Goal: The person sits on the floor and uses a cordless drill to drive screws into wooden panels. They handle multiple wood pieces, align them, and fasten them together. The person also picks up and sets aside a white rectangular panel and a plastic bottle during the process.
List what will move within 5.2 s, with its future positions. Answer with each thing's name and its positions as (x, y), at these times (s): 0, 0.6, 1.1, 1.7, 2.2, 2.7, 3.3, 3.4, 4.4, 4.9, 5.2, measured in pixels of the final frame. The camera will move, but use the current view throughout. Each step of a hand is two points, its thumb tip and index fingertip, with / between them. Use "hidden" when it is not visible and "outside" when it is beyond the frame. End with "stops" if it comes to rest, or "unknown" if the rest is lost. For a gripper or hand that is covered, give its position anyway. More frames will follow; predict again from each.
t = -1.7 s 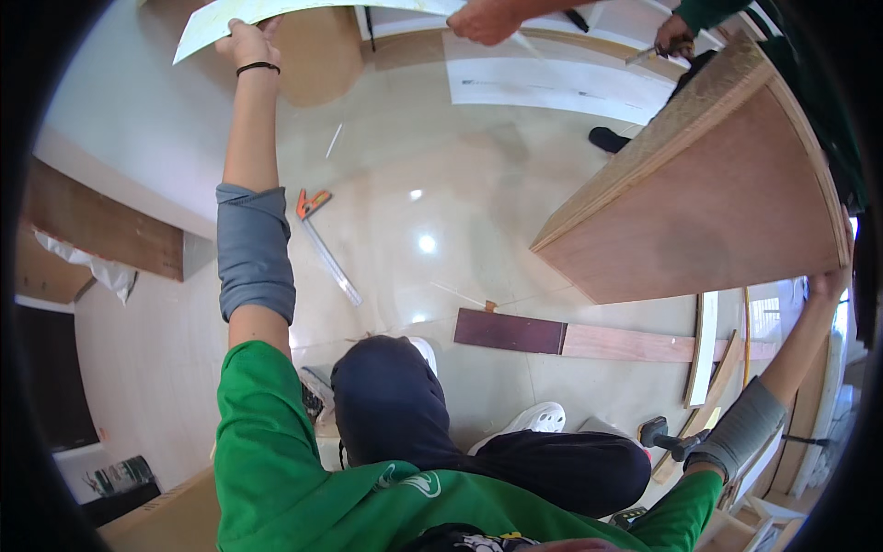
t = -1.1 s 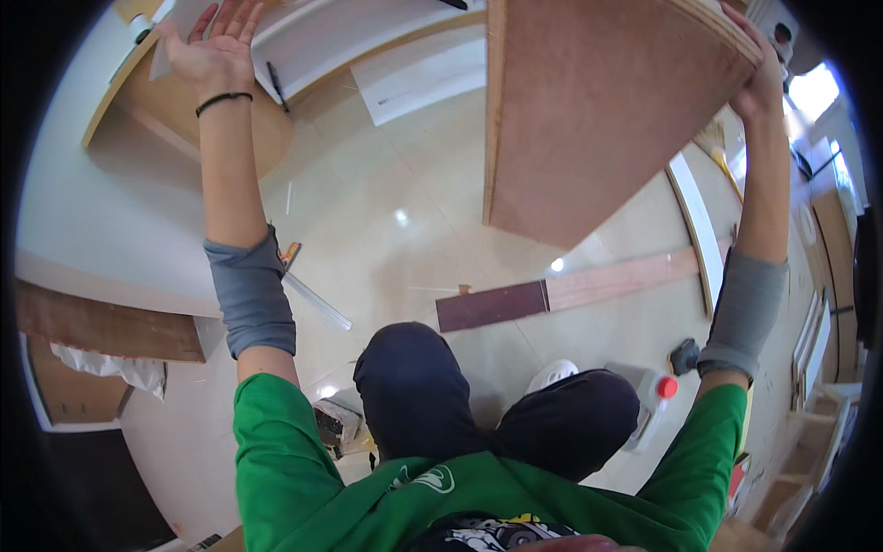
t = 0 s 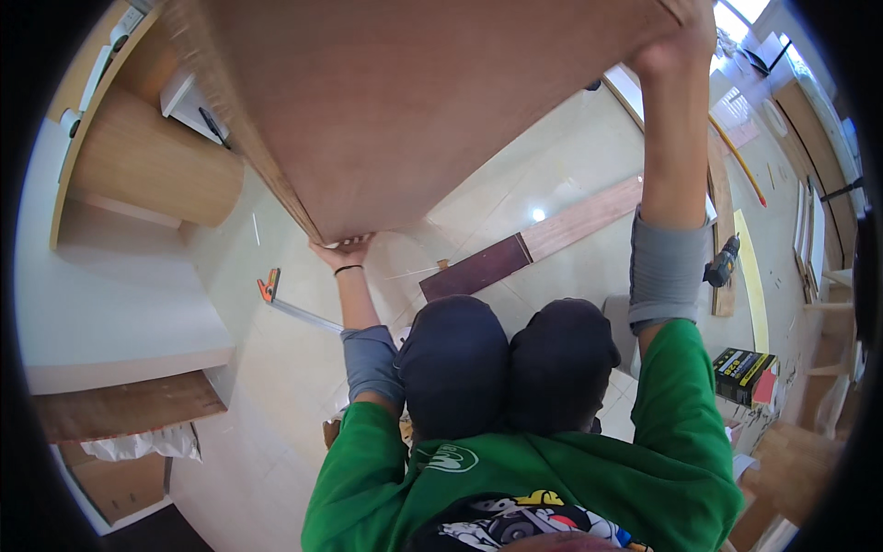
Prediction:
plywood box frame: (407, 97) (450, 151) (449, 175) (454, 179) (461, 185) (444, 194) (431, 192) stops
cordless drill: (722, 265) (722, 265) (722, 265) (722, 265) (722, 265) (709, 267) (667, 130) (666, 120) (691, 136) stops
left hand: (307, 238)/(339, 224) (241, 266)/(249, 250) (261, 253)/(266, 249) (254, 235)/(240, 252) (555, 172)/(567, 100) (546, 193)/(553, 126) (554, 203)/(547, 132) (554, 203)/(547, 132) (558, 195)/(549, 125) stops
right hand: outside (597, 136)/(580, 129) (556, 153)/(548, 154) (589, 176)/(598, 175) (703, 304)/(727, 318) (699, 274)/(704, 276) (661, 161)/(663, 161) (656, 147)/(658, 148) (683, 151)/(682, 157) stops

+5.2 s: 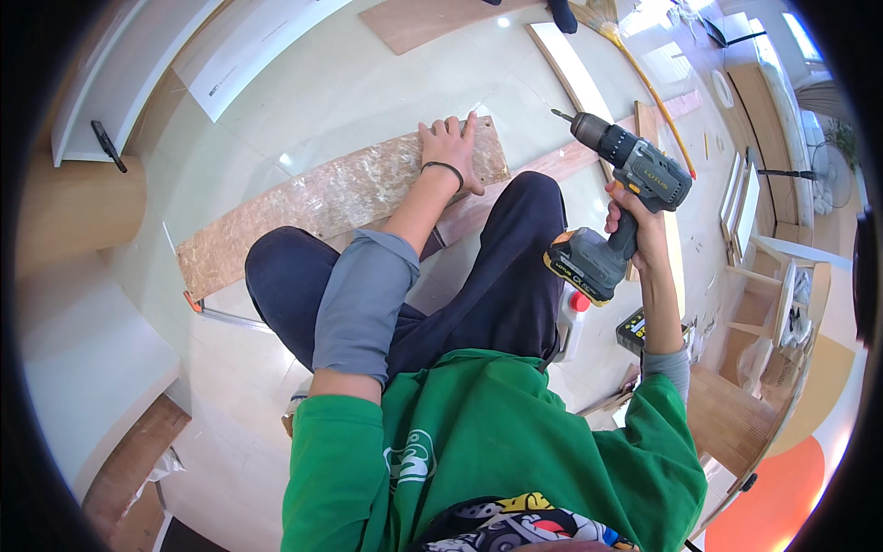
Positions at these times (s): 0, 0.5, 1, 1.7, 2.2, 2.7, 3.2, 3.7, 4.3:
cordless drill: (628, 193) (590, 148) (564, 139) (551, 111) (539, 105) (544, 102) (547, 103) (550, 106) (558, 112)
left hand: (476, 192)/(470, 112) (477, 191)/(470, 114) (476, 191)/(470, 114) (476, 188)/(471, 116) (479, 191)/(473, 119) (481, 190)/(474, 118) (500, 172)/(475, 119) (494, 134)/(488, 120) (489, 126)/(489, 118)
right hand: (614, 190)/(611, 183) (569, 142)/(579, 146) (540, 137)/(559, 152) (552, 129)/(545, 112) (550, 125)/(547, 110) (546, 117)/(555, 110) (549, 116)/(550, 109) (545, 119)/(562, 121) (546, 122)/(559, 123)

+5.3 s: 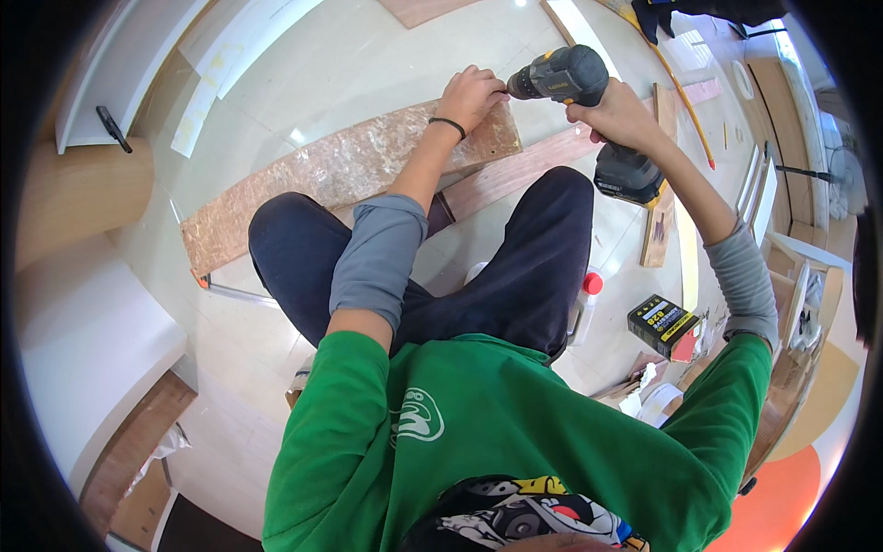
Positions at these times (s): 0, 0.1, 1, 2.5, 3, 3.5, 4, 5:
plywood box frame: (348, 167) (348, 167) (348, 167) (381, 157) (383, 161) (362, 159) (358, 166) (344, 171)
cordless drill: (586, 99) (584, 95) (564, 61) (639, 207) (631, 203) (599, 174) (600, 170) (586, 133)
left hand: (506, 97)/(501, 91) (506, 98)/(501, 91) (507, 98)/(504, 88) (507, 135)/(509, 130) (507, 131)/(505, 129) (500, 156)/(488, 91) (497, 161)/(491, 93) (502, 159)/(501, 101)
right hand: (569, 111)/(582, 114) (568, 105)/(582, 110) (570, 83)/(568, 67) (622, 206)/(625, 197) (614, 210)/(618, 196) (581, 184)/(589, 167) (585, 182)/(588, 165) (596, 150)/(590, 136)

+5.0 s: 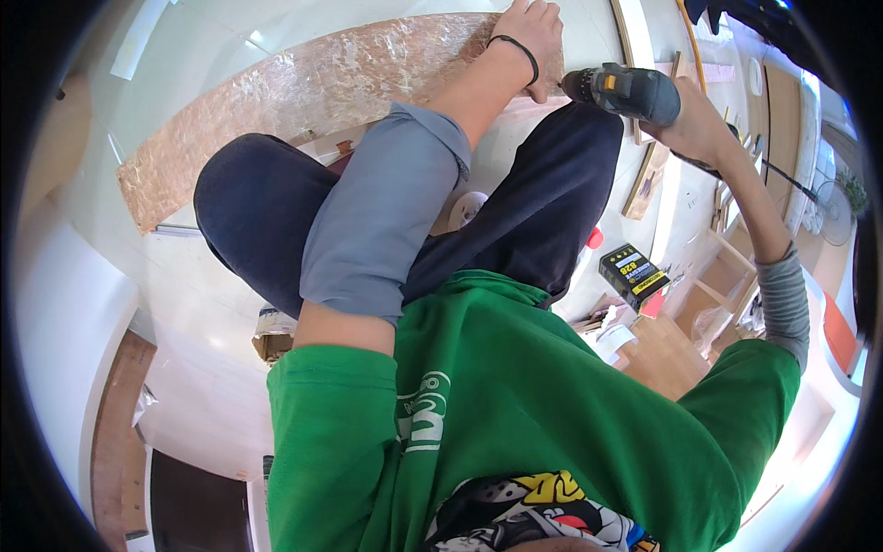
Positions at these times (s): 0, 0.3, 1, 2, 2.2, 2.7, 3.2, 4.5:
cordless drill: (642, 101) (652, 113) (658, 115) (664, 115) (664, 114) (662, 112) (667, 188) (624, 119)
left hand: (531, 93)/(544, 30) (539, 90)/(551, 25) (534, 92)/(545, 21) (552, 94)/(560, 68) (545, 94)/(553, 66) (560, 91)/(553, 71) outside (497, 97)/(501, 16)
right hand: (648, 121)/(644, 105) (644, 134)/(640, 110) (647, 131)/(649, 108) (651, 132)/(654, 110) (654, 127)/(656, 112) (651, 129)/(654, 111) (647, 192)/(645, 175) (607, 137)/(604, 120)

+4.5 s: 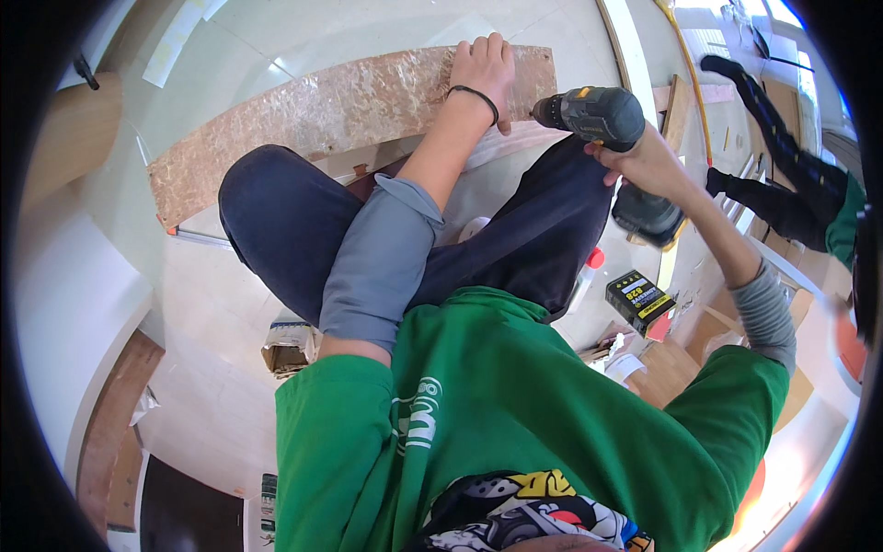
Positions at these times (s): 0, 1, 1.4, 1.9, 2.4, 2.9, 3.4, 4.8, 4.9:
plywood box frame: (349, 108) (346, 107) (345, 110) (354, 100) (360, 100) (375, 95) (371, 95) (383, 110) (383, 110)
cordless drill: (613, 135) (618, 127) (619, 128) (653, 136) (635, 186) (601, 245) (633, 247) (535, 243) (534, 244)
left hand: (500, 123)/(501, 48) (511, 119)/(505, 54) (519, 135)/(507, 120) (528, 126)/(510, 101) (495, 106)/(489, 34) (520, 99)/(520, 94) (547, 92)/(534, 85) (520, 97)/(519, 92) (521, 95)/(520, 91)
right hand: (598, 154)/(595, 138) (604, 146)/(606, 130) (605, 144)/(611, 132) (637, 154)/(635, 140) (624, 199)/(625, 189) (590, 264)/(593, 243) (620, 258)/(621, 240) (541, 262)/(551, 248) (540, 261)/(551, 247)

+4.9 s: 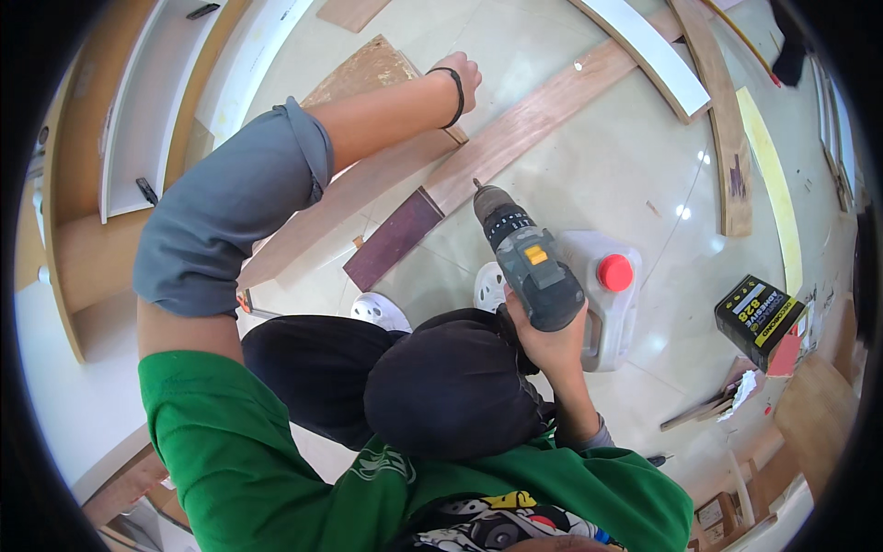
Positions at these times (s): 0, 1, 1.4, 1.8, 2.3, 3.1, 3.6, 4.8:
cordless drill: (531, 270) (524, 270) (553, 212) (547, 198) (548, 195) stops
small white rectangular panel: hidden (391, 48) (267, 161) (313, 105) (431, 45) (556, 62) (598, 42) (632, 58)
left hand: (435, 102)/(437, 98) (228, 46)/(267, 54) (164, 171)/(184, 180) (174, 86)/(197, 105) outside outside (268, 50)/(249, 39) (414, 198)/(422, 217)
right hand: (509, 291)/(524, 268) (517, 281)/(525, 269) (529, 211)/(546, 201) (524, 192)/(550, 191) (514, 238)/(555, 214) (649, 167)/(675, 116) (633, 102)/(641, 89) (661, 261)/(663, 226)

